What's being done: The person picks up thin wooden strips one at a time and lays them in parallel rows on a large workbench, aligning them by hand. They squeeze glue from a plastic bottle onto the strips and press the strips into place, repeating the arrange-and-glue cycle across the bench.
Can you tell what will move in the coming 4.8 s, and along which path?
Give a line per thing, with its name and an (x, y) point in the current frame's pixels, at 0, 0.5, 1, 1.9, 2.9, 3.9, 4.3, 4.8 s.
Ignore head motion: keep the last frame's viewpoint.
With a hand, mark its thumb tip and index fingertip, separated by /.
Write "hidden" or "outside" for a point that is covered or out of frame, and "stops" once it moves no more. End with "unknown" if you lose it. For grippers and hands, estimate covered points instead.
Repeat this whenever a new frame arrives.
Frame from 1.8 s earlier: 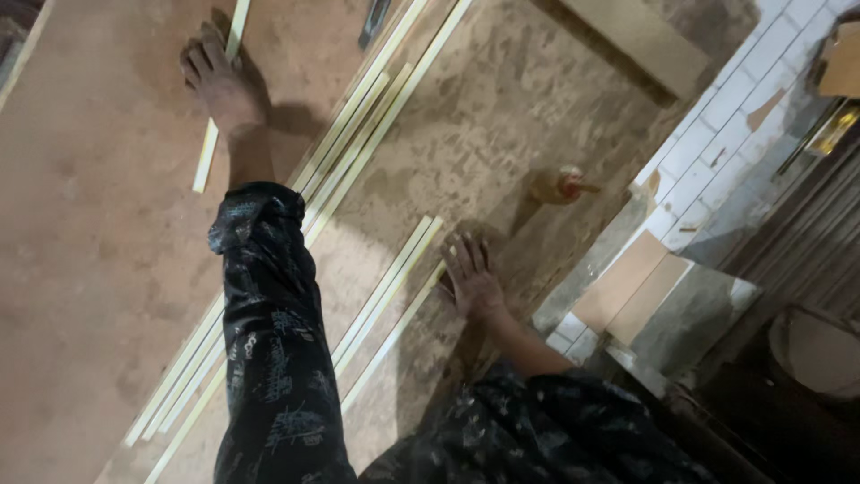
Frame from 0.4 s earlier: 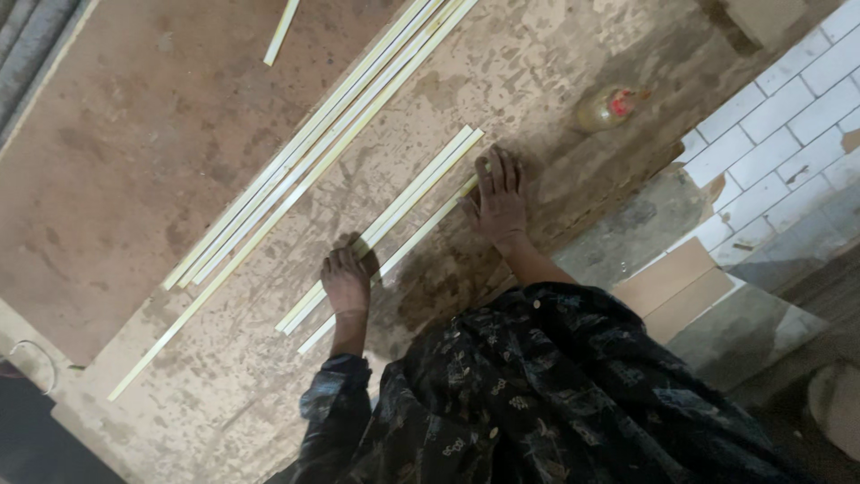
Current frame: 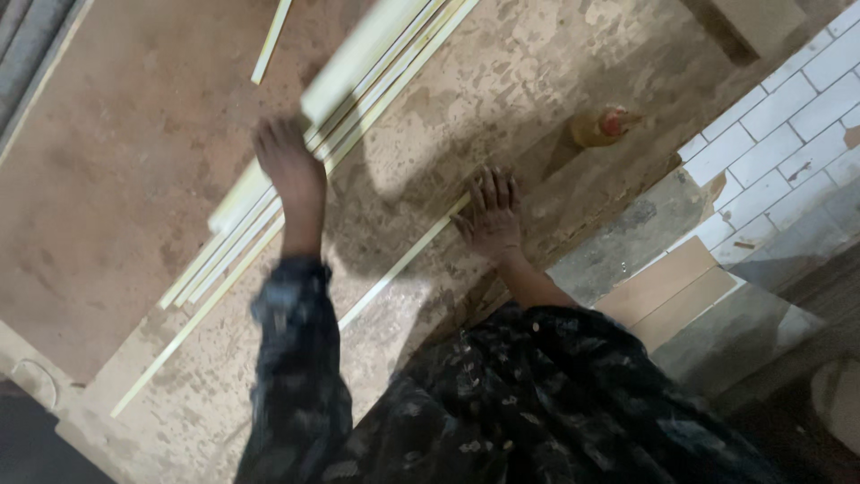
pair of cream wooden strips: (320, 108) outside outside stops
cream wooden strip: (400, 266) (400, 266) (400, 266) (400, 266) (301, 60) outside outside outside
left hand: (298, 143)/(289, 113) outside outside (345, 227)/(310, 185) (276, 133)/(254, 106) outside outside (331, 107)/(293, 67)
right hand: (456, 215)/(474, 177) (452, 223)/(467, 182) (456, 215)/(472, 175) (461, 189)/(481, 152) (453, 200)/(469, 163) (449, 206)/(463, 165) (448, 206)/(464, 164) (450, 197)/(468, 155)

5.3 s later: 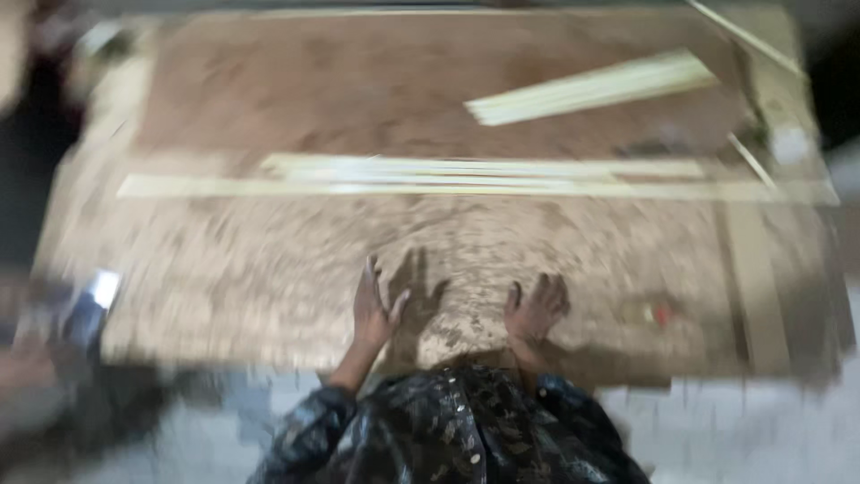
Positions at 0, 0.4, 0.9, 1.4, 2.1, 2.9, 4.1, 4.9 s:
left hand: (407, 293)/(366, 258) (384, 379)/(318, 387) outside outside outside outside outside outside
right hand: (515, 283)/(545, 273) (506, 277)/(524, 253) (472, 304)/(478, 272) outside outside outside outside outside

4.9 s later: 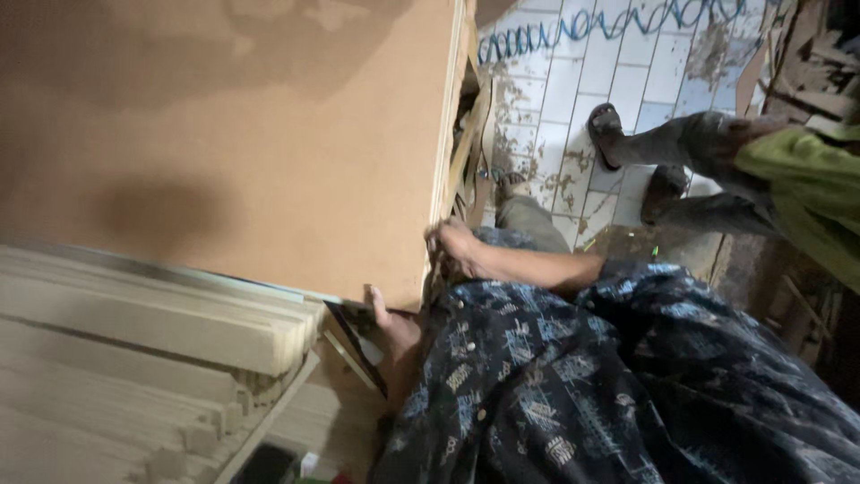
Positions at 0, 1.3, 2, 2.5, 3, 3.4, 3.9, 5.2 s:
bunch of long shiny green strips: hidden hidden hidden hidden hidden hidden (474, 221) (509, 232)
left hand: (371, 288)/(389, 268) (362, 290)/(383, 273) (363, 289)/(387, 269) (360, 289)/(383, 272) (361, 285)/(387, 266) (360, 284)/(383, 263) (362, 286)/(380, 267) (325, 268)/(344, 250)
right hand: (435, 234)/(429, 240) (385, 244)/(377, 241) (382, 246)/(374, 242) (375, 239)/(368, 234) (366, 213)/(359, 207) (378, 219)/(372, 213) (518, 233)/(514, 229) (679, 294)/(683, 288)

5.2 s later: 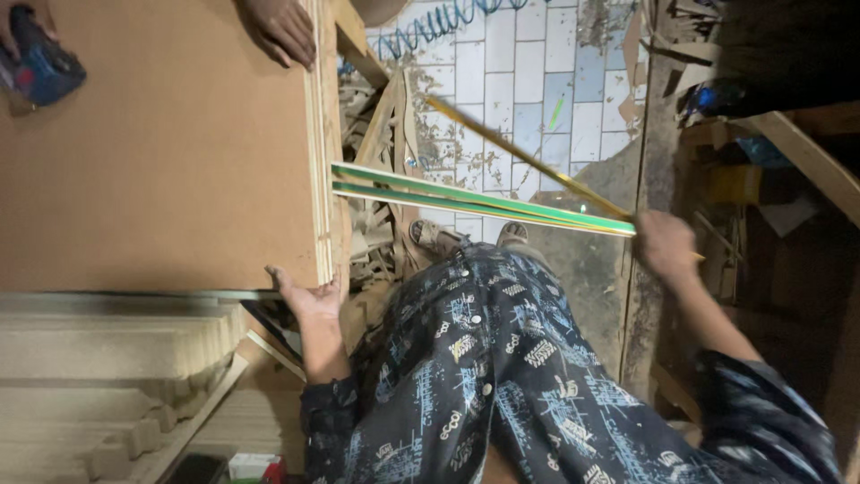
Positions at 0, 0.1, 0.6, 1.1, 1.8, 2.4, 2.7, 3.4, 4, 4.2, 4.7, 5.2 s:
bunch of long shiny green strips: (464, 200) (446, 194) (539, 236) (757, 331) outside outside outside outside stops
white strip with gold face: (558, 176) (515, 167) (729, 288) (832, 378) outside outside outside outside outside outside stops
white strip with green face: hidden hidden hidden hidden hidden hidden (841, 410) (844, 416) (848, 422) (844, 424) (855, 398) outside
left hand: (269, 267)/(289, 247) (267, 265)/(289, 245) (264, 265)/(285, 246) (259, 244)/(272, 243) (744, 248)/(804, 239) (851, 172)/outside (858, 211)/outside outside outside (851, 333)/outside outside outside
right hand: (640, 232)/(642, 224) (600, 218)/(597, 208) (769, 343)/(765, 320) (831, 446)/(834, 446) outside outside outside outside (836, 469)/(853, 471) (811, 451)/(826, 459) (814, 440)/(820, 445) (819, 433)/(841, 440)

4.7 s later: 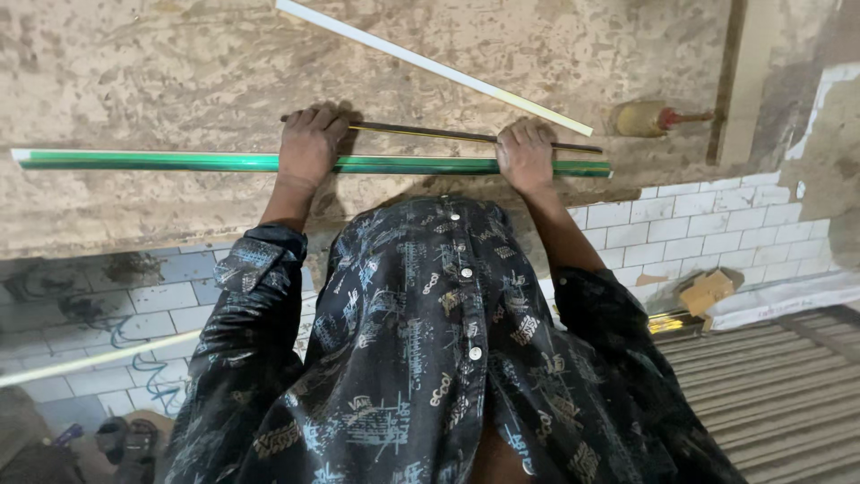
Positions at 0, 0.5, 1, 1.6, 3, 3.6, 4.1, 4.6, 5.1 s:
white strip with green face: (441, 133) (428, 134) (430, 133) (472, 140) (546, 31) (511, 58) stops
grey-white strip: hidden hidden hidden (448, 148) (448, 148) (448, 148) (446, 117) (483, 125) (505, 124)
left hand: (342, 134)/(349, 120) (296, 137)/(300, 113) (297, 136)/(298, 125) (333, 150)/(336, 138) (381, 141)/(380, 129) (372, 130)/(368, 118) (373, 96)/(371, 86) (403, 109)/(385, 86) (386, 138)/(341, 77)
right hand: (497, 144)/(502, 140) (489, 143)/(493, 129) (490, 142)/(492, 132) (504, 142)/(504, 144) (551, 42)/(551, 29) (482, 75)/(478, 56) (491, 100)/(479, 105) (500, 120)/(493, 118) (511, 130)/(501, 126)

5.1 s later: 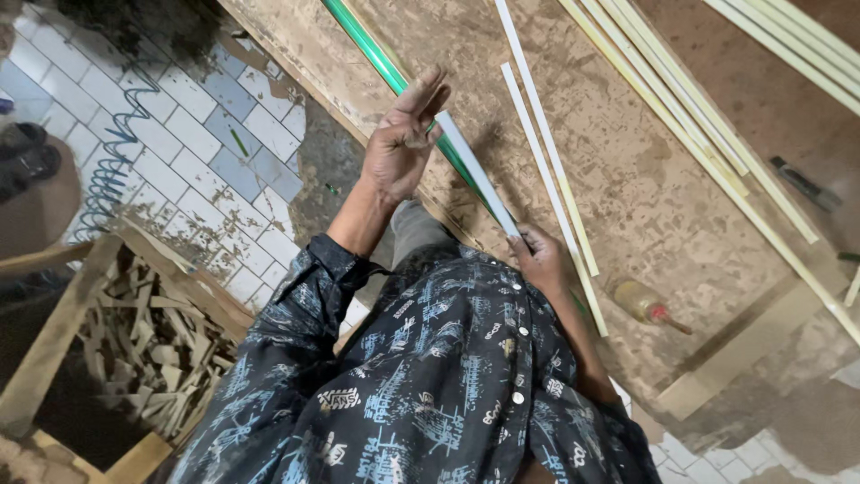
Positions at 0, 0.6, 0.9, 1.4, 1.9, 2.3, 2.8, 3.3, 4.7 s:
grey-white strip: (505, 222) (581, 245) (576, 263) (559, 259) (680, 197) (797, 122) (750, 70) hidden hidden
plastic glue bottle with red nozzle: (641, 301) (641, 301) (641, 301) (641, 301) (641, 301) (641, 301) (641, 301) (641, 301) (682, 336)
left hand: (419, 142)/(433, 75) (427, 149)/(458, 97) (449, 147)/(483, 100) (467, 135)/(455, 93) (357, 73)/(347, 48) (419, 139)/(402, 108) (458, 184)/(451, 146) (520, 216)/(533, 199) (525, 178)/(546, 162)
right hand: (510, 239)/(507, 231) (565, 271)/(575, 254) (555, 265)/(570, 246) (549, 277)/(564, 258) (693, 303)/(716, 287) (784, 153)/(804, 137) (703, 147)/(737, 110) (646, 368)/(677, 371) (638, 311)/(675, 322)

